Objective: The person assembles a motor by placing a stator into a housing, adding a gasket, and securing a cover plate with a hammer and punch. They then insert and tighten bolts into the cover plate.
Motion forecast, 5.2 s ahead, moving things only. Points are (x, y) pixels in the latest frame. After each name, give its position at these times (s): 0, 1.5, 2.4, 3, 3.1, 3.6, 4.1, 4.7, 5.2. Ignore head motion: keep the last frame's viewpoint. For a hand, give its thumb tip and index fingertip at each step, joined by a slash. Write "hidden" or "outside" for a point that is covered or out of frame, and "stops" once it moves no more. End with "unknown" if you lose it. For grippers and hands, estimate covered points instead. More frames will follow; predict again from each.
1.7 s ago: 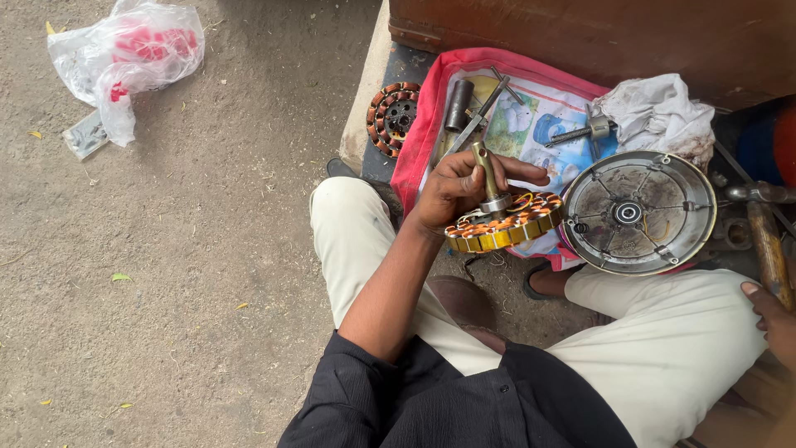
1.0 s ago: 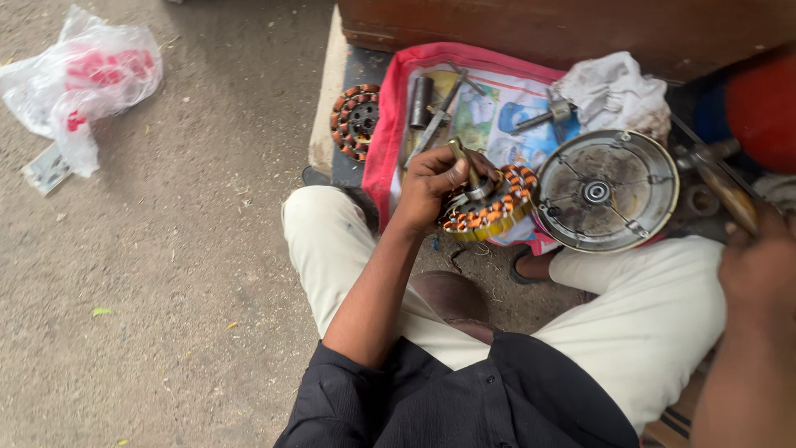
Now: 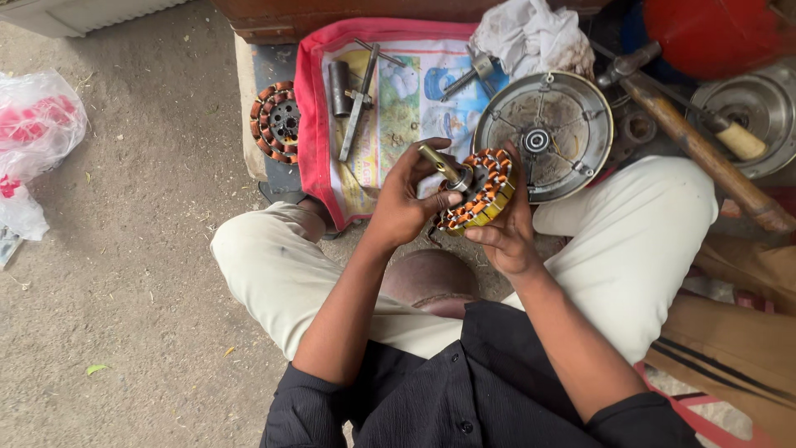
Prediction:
copper-wound stator with shaft: (474, 192) (463, 201) (464, 202) (460, 220) (457, 220) (479, 203) (483, 254) (580, 230) (619, 221)
left hand: (461, 201)/(447, 146) (446, 209)/(422, 169) (446, 210)/(423, 166) (439, 224)/(428, 171) (438, 225)/(428, 175) (430, 196)/(422, 150) (441, 223)/(459, 221) (504, 189)/(500, 188) (518, 173)/(518, 162)
right hand: (473, 238)/(509, 144) (457, 251)/(496, 153) (457, 251)/(496, 154) (520, 188)/(442, 188) (515, 202)/(444, 183) (513, 237)/(494, 179) (488, 320)/(518, 199) (635, 230)/(580, 186) (654, 208)/(586, 180)

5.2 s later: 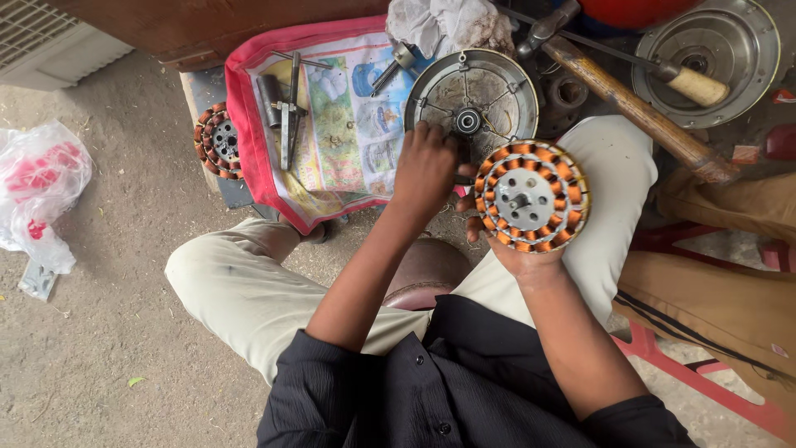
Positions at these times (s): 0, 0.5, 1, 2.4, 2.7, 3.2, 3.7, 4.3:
copper-wound stator with shaft: (531, 197) (504, 200) (508, 198) (591, 189) (566, 186) (442, 167) (358, 148) (344, 143)
round metal motor housing: (470, 113) (473, 119) (473, 119) (369, 217) (343, 173) (333, 166) (320, 158) (308, 157)
left hand: (448, 158)/(447, 147) (478, 217)/(472, 194) (491, 225)/(480, 192) (303, 227)/(294, 224) (311, 190)/(305, 195) (326, 190)/(301, 184) (289, 185)/(292, 175) (322, 196)/(291, 178)
right hand: (563, 179)/(495, 158) (545, 175)/(489, 151) (548, 179)/(510, 166) (642, 189)/(591, 143) (620, 177)/(573, 137) (477, 135)/(451, 127) (384, 110)/(383, 121) (364, 105)/(363, 114)

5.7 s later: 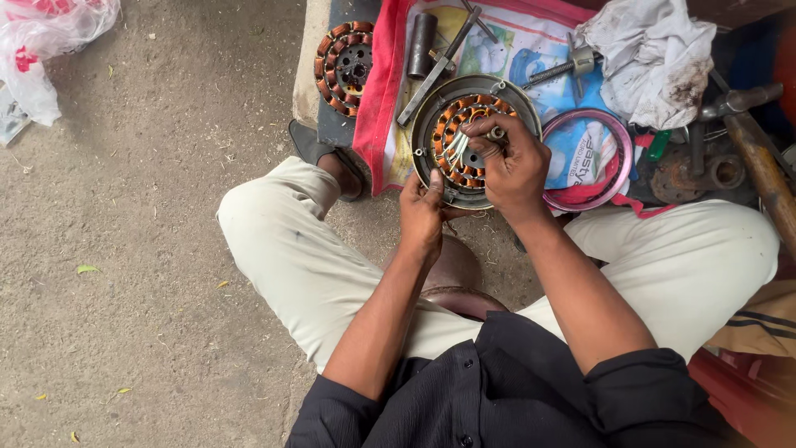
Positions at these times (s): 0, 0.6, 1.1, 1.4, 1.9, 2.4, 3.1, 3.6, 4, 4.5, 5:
left hand: (435, 169)/(446, 164) (426, 163)/(444, 164) (425, 167)/(439, 176) (436, 171)/(442, 163) (427, 168)/(436, 169) (414, 161)/(424, 168) (428, 170)/(431, 168) (425, 170)/(420, 158) (425, 166)/(428, 162) stops
right hand: (469, 136)/(479, 125) (477, 132)/(481, 127) (478, 136)/(482, 131) (473, 144)/(480, 132) (464, 123)/(481, 151) (457, 126)/(470, 142) (465, 133)/(474, 147) (464, 129)/(469, 132) (458, 132)/(472, 142) (487, 141)/(481, 123) (542, 171)/(578, 136)

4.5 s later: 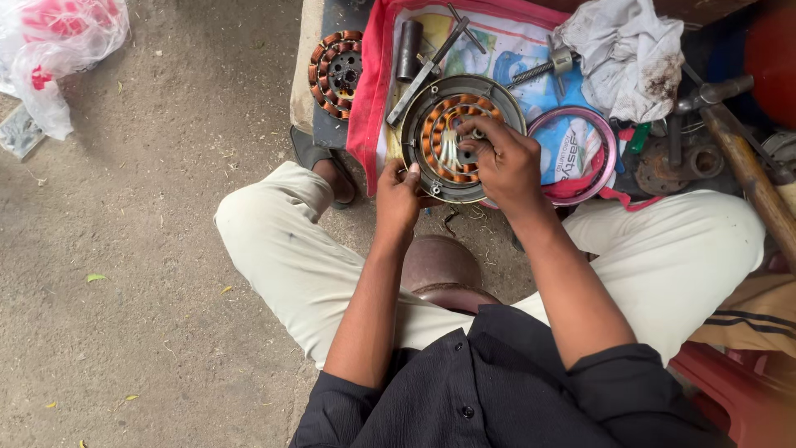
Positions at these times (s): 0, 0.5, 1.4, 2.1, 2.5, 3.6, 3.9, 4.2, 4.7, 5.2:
purple ring gasket: (570, 156) (570, 156) (567, 154) (575, 182) (542, 174) (463, 139) stops
left hand: (415, 163)/(420, 162) (418, 163)/(419, 163) (474, 153)/(457, 113) (479, 153)/(463, 115) (479, 155)/(464, 115) (424, 128)/(413, 126) (424, 129)/(416, 128) (421, 129)/(415, 127) (422, 130)/(414, 131) (420, 132)/(396, 138)
right hand: (471, 137)/(463, 120) (524, 164)/(556, 129) (512, 193)/(587, 126) (540, 226)/(601, 157) (517, 245)/(579, 143) (449, 194)/(490, 102) (447, 195)/(492, 102) (448, 192)/(486, 101) (448, 193)/(487, 100) (518, 141)/(543, 113)

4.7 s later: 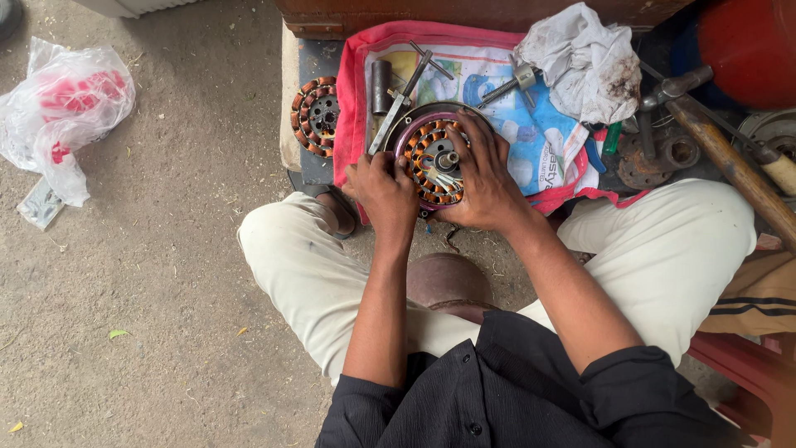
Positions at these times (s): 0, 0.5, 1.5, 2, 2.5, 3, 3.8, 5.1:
left hand: (400, 158)/(394, 160) (398, 160)/(378, 168) (399, 162)/(386, 181) (420, 182)/(421, 191) (429, 185)/(418, 180) (418, 175)/(417, 180) (406, 154)/(407, 182) (403, 151)/(411, 175)
right hand: (433, 214)/(453, 125) (494, 156)/(514, 127) (490, 154)/(486, 152) (500, 155)/(502, 148) (474, 196)/(489, 144) (472, 196)/(483, 148) (494, 148)/(490, 160) (494, 139)/(507, 141)

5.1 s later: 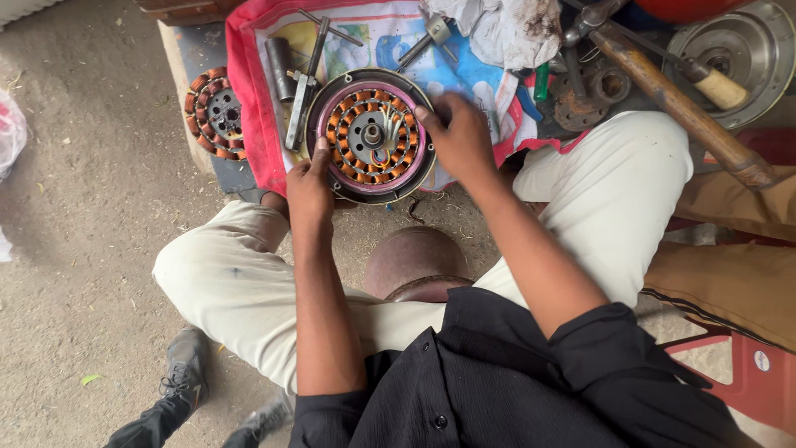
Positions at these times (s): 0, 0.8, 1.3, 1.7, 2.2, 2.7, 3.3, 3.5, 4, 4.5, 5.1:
copper-wound stator with shaft: (372, 136) (365, 139) (366, 140) (371, 139) (372, 120) (374, 101) (382, 99) (384, 99) (406, 94) stops
round metal motor housing: (371, 137) (370, 138) (370, 138) (371, 138) (372, 122) (375, 102) (383, 100) (385, 99) (407, 94) stops
purple ring gasket: (371, 137) (368, 138) (370, 138) (371, 138) (372, 122) (375, 102) (382, 100) (384, 99) (407, 94) stops
long screwdriver with cream handle: (664, 57) (664, 57) (664, 57) (664, 57) (664, 57) (664, 57) (681, 46) (683, 50) (684, 61) (671, 43) (671, 43)
round silver cover plate: (728, 66) (728, 66) (728, 66) (728, 66) (728, 66) (728, 66) (728, 66) (728, 66) (728, 66) (728, 66) outside
left hand: (320, 140)/(338, 163) (320, 139)/(335, 172) (320, 138)/(335, 173) (319, 139)/(334, 171) (326, 138)/(328, 153) (323, 119)/(312, 124) (328, 117)/(292, 113) (336, 118)/(300, 109) (408, 118)/(382, 95) (412, 124)/(393, 101) (403, 120)/(383, 101)
right hand: (416, 108)/(432, 106) (349, 146)/(377, 120) (355, 143)/(363, 122) (384, 156)/(400, 103) (733, 149)/(783, 127) (772, 101)/outside (722, 82)/(744, 57) (721, 89)/(740, 60) (728, 95)/(759, 69) outside outside

